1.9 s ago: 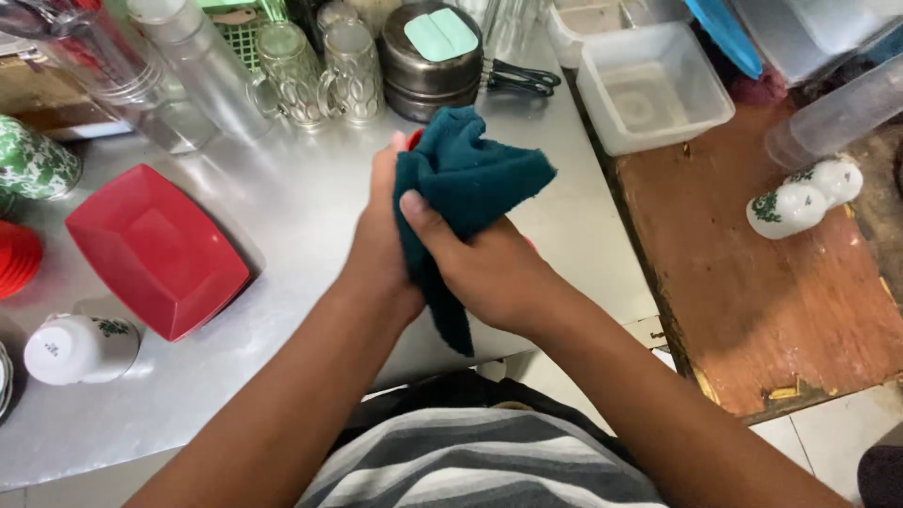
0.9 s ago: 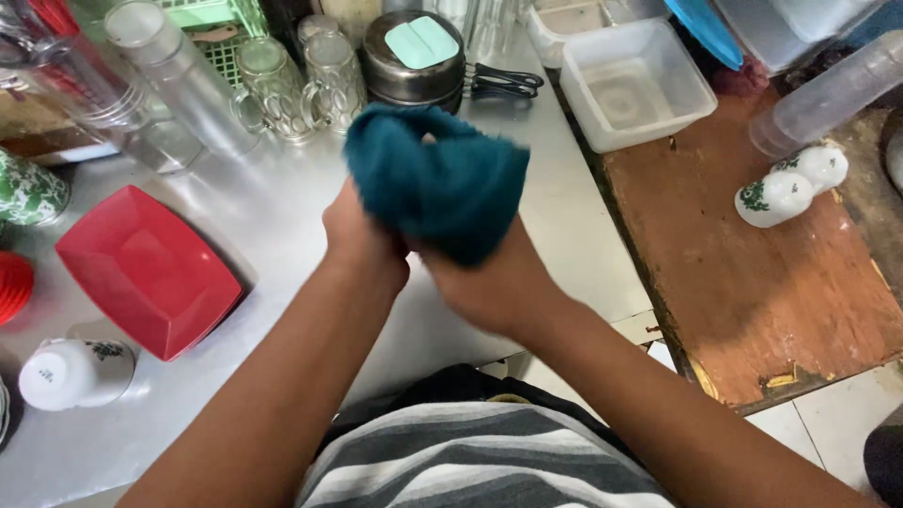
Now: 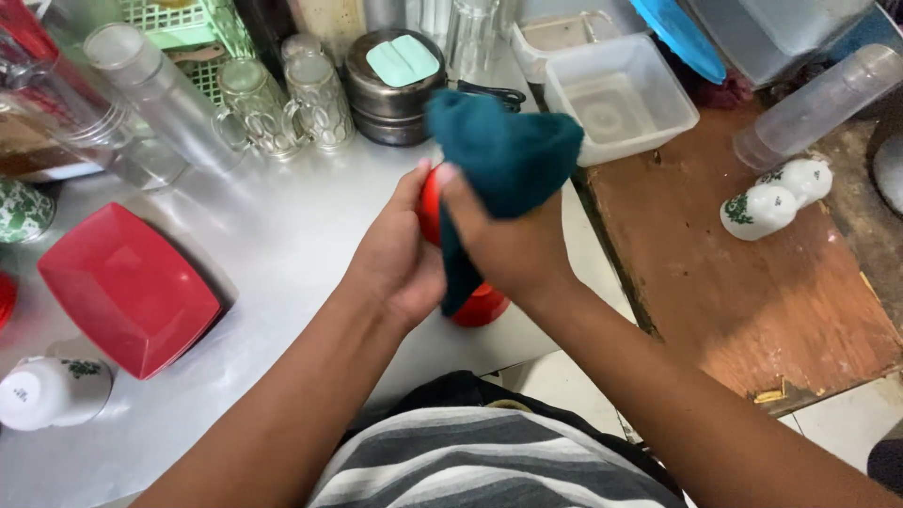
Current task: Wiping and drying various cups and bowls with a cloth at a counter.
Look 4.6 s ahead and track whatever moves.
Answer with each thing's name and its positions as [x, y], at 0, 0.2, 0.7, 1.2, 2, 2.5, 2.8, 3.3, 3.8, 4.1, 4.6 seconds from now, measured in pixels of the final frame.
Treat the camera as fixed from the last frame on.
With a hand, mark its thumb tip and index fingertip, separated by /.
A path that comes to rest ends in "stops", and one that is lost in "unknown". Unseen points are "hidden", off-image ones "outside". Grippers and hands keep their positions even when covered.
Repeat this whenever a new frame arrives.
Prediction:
dark teal cloth: [501, 158] [514, 174] [552, 191] [621, 235] [707, 253] [685, 250] [673, 252] [665, 246] [656, 235] [647, 234] [645, 235]
small red bowl: [432, 206] [444, 201] [494, 197] [559, 215] [646, 240] [621, 247] [623, 242] [597, 249] [590, 238] [584, 230] [581, 236]
left hand: [425, 159]/[478, 163] [444, 160]/[494, 179] [481, 157]/[512, 148] [582, 195]/[623, 218] [650, 210]/[698, 246] [619, 211]/[679, 253] [626, 211]/[672, 256] [598, 210]/[650, 246] [591, 199]/[649, 227] [583, 197]/[638, 232] [578, 196]/[638, 226]
right hand: [445, 174]/[455, 168] [469, 169]/[474, 169] [524, 178]/[524, 177] [579, 236]/[586, 224] [681, 241]/[683, 240] [656, 233]/[658, 238] [645, 234]/[639, 238] [631, 229]/[627, 234] [622, 224]/[626, 222] [612, 226]/[611, 228] [608, 232]/[610, 231]

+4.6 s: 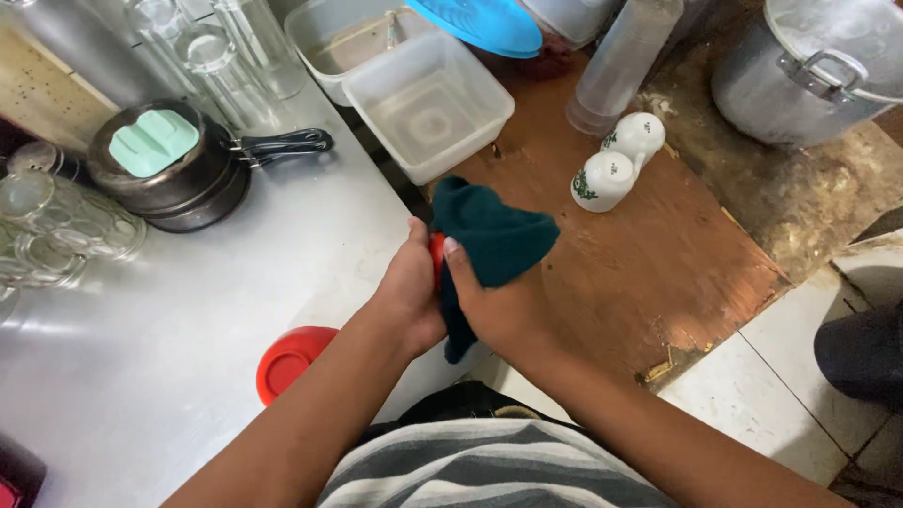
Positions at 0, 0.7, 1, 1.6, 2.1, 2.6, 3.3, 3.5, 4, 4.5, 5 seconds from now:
dark teal cloth: [490, 237] [494, 235] [535, 225] [644, 182] [597, 203] [601, 208] [568, 205] [550, 261] [550, 260] [549, 259] [536, 265]
small red bowl: [437, 254] [470, 248] [482, 246] [565, 219] [571, 231] [566, 220] [524, 233] [527, 229] [535, 222] [532, 224] [508, 244]
left hand: [418, 215]/[490, 223] [435, 210]/[503, 222] [475, 206]/[537, 216] [566, 162]/[607, 196] [564, 171]/[612, 195] [561, 169]/[609, 200] [512, 179]/[530, 202] [489, 180]/[501, 212] [524, 174]/[532, 185] [532, 181]/[515, 209] [499, 206]/[500, 211]
right hand: [450, 249]/[458, 243] [456, 248]/[464, 239] [500, 232]/[506, 222] [616, 193]/[630, 193] [601, 188]/[607, 178] [598, 185]/[601, 181] [561, 191]/[583, 163] [571, 191]/[551, 191] [561, 203]/[539, 198] [547, 192]/[526, 202] [536, 200]/[516, 211]

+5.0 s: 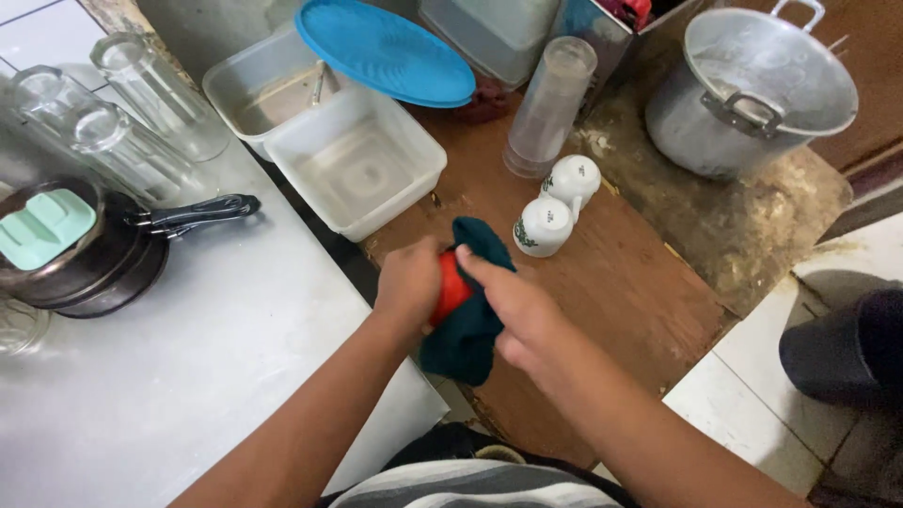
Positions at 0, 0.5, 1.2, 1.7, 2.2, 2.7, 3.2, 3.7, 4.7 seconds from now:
dark teal cloth: [470, 313] [444, 302] [452, 298] [433, 279] [459, 252] [434, 270] [528, 177] [410, 265] [390, 271]
small red bowl: [450, 286] [418, 298] [420, 293] [440, 242] [414, 273] [418, 312] [397, 254] hidden hidden
left hand: [436, 249]/[440, 252] [402, 253]/[431, 260] [405, 254]/[429, 262] [410, 218]/[436, 242] [399, 223]/[429, 241] [403, 247]/[448, 260] [355, 223]/[389, 229] [374, 221]/[415, 207] [359, 234]/[387, 237]
right hand: [462, 248]/[448, 258] [428, 274]/[424, 273] [437, 277]/[430, 273] [416, 290]/[414, 283] [460, 222]/[454, 214] [418, 299]/[425, 273] [502, 198]/[533, 149] [384, 291]/[383, 256] [401, 315]/[397, 224]

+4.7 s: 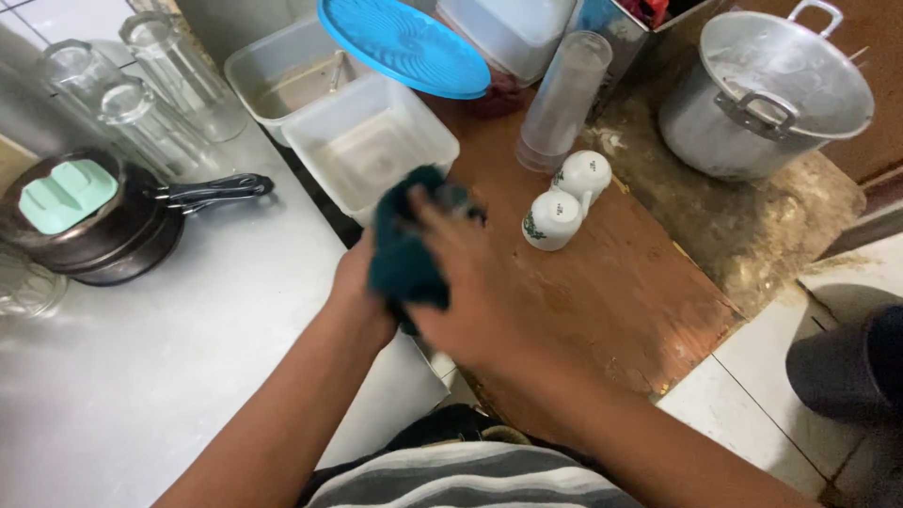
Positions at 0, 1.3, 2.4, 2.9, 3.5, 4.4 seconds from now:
dark teal cloth: [409, 247] [432, 253] [406, 297] [392, 317] [342, 365] [227, 416]
small red bowl: hidden hidden [380, 270] [319, 371] [247, 413] outside
left hand: [379, 217]/[405, 222] [402, 216]/[440, 227] [367, 234]/[401, 248] [338, 291]/[374, 309] [279, 330]/[332, 359] [114, 497]/[112, 470]
right hand: [417, 291]/[418, 201] [424, 256]/[443, 229] [395, 326]/[421, 280] [354, 323]/[390, 293] [303, 367]/[318, 349] [203, 419]/[203, 392]

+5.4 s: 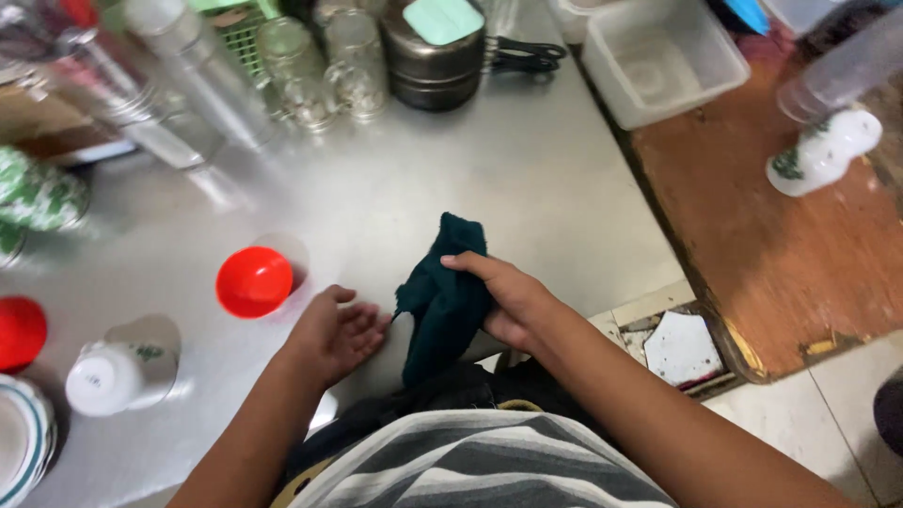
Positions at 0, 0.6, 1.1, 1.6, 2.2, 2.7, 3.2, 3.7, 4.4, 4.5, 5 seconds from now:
dark teal cloth: [443, 299] [586, 300] [746, 297] [773, 308] [810, 201] [749, 251] [660, 267] [636, 281] [677, 267] [691, 272] [698, 277]
white mug with green pattern: [804, 164] [804, 164] [804, 164] [875, 214] outside [816, 217] [771, 239] [736, 243] [775, 229] [793, 227] [822, 221]
left hand: [351, 294]/[364, 304] [534, 271]/[538, 289] [706, 245]/[690, 202] [773, 256]/[769, 197] [799, 143]/[802, 190] [718, 183]/[705, 204] [681, 197]/[677, 214] [665, 200]/[653, 222] [694, 198]/[681, 224] [702, 198]/[695, 219] [718, 203]/[704, 230]
right hand: [450, 259]/[443, 259] [622, 256]/[585, 265] [785, 281]/[756, 280] [819, 295]/[784, 297] [794, 229]/[783, 219] [768, 219]/[711, 206] [663, 309]/[646, 259] [633, 312]/[623, 290] [657, 277]/[649, 257] [708, 248]/[671, 234] [708, 254]/[683, 240]

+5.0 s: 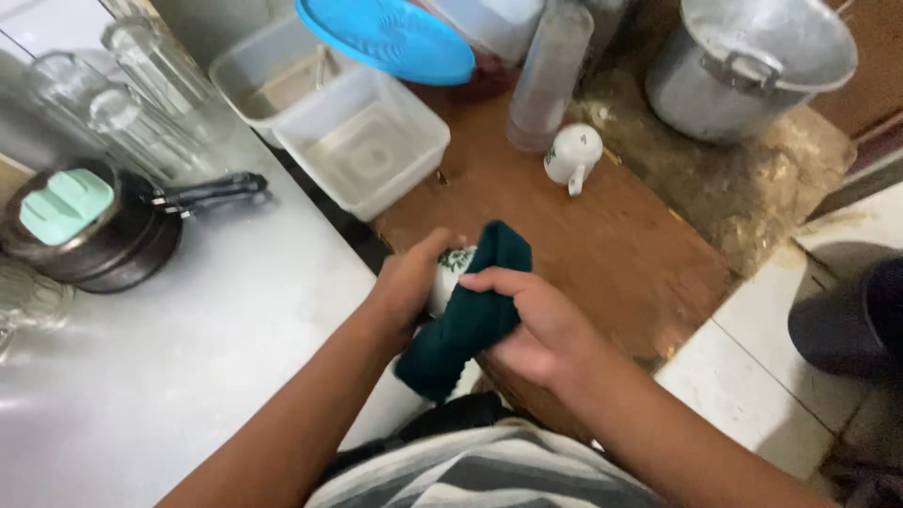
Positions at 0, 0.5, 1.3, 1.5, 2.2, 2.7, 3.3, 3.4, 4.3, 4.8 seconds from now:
dark teal cloth: [468, 313] [463, 288] [501, 265] [519, 239] [474, 214] [540, 207] [466, 199] [463, 204] [482, 217] [480, 214]
white mug with green pattern: [451, 278] [460, 262] [475, 247] [477, 241] [450, 203] [480, 213] hidden hidden [433, 202] [441, 217]
left hand: [453, 236]/[465, 259] [453, 233]/[468, 258] [475, 213]/[491, 229] [469, 206]/[485, 216] [434, 179]/[476, 186] [453, 172]/[479, 186] [421, 165]/[454, 177] [435, 174]/[462, 184] [418, 174]/[453, 164] [434, 166]/[467, 170]
right hand: [459, 293]/[448, 278] [448, 316]/[453, 282] [496, 237]/[483, 233] [493, 227]/[497, 227] [451, 243]/[466, 210] [520, 167]/[513, 178] [451, 226]/[474, 174] [450, 214]/[482, 172] [463, 251]/[489, 195] [469, 271]/[477, 186]

